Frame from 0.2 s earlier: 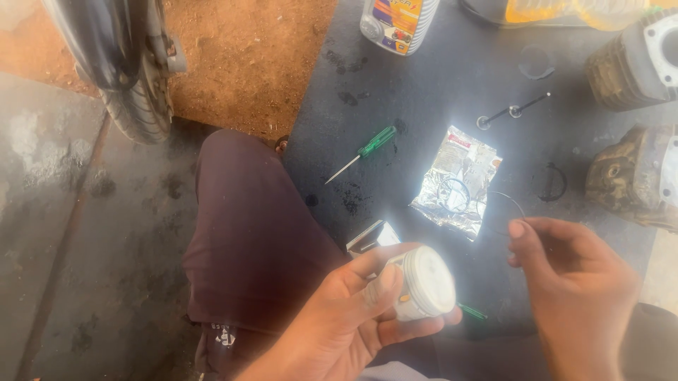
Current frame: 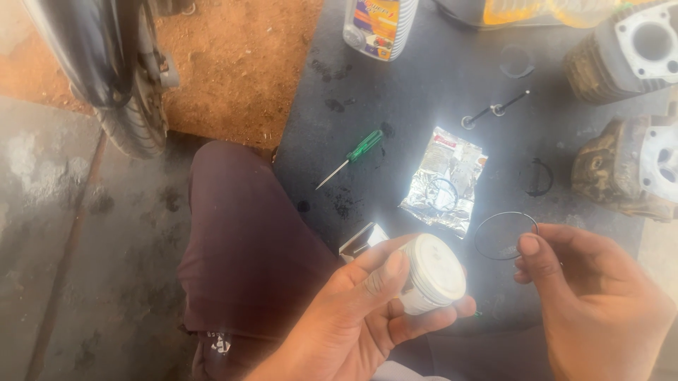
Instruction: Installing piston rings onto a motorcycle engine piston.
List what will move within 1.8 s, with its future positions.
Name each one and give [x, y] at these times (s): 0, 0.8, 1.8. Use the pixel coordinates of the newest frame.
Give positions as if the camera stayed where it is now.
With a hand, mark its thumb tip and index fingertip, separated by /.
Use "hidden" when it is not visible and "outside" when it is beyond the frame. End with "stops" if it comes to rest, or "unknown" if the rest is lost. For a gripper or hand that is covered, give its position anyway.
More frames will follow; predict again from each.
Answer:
silver engine piston: [429, 275] [454, 289] [495, 308]
thin metal piston ring: [505, 236] [536, 259] [480, 308]
left hand: [393, 251]/[440, 247] [459, 316]/[451, 242] [472, 333]/[498, 301]
right hand: [528, 240]/[540, 234] [567, 264]/[581, 253] [503, 345]/[510, 343]

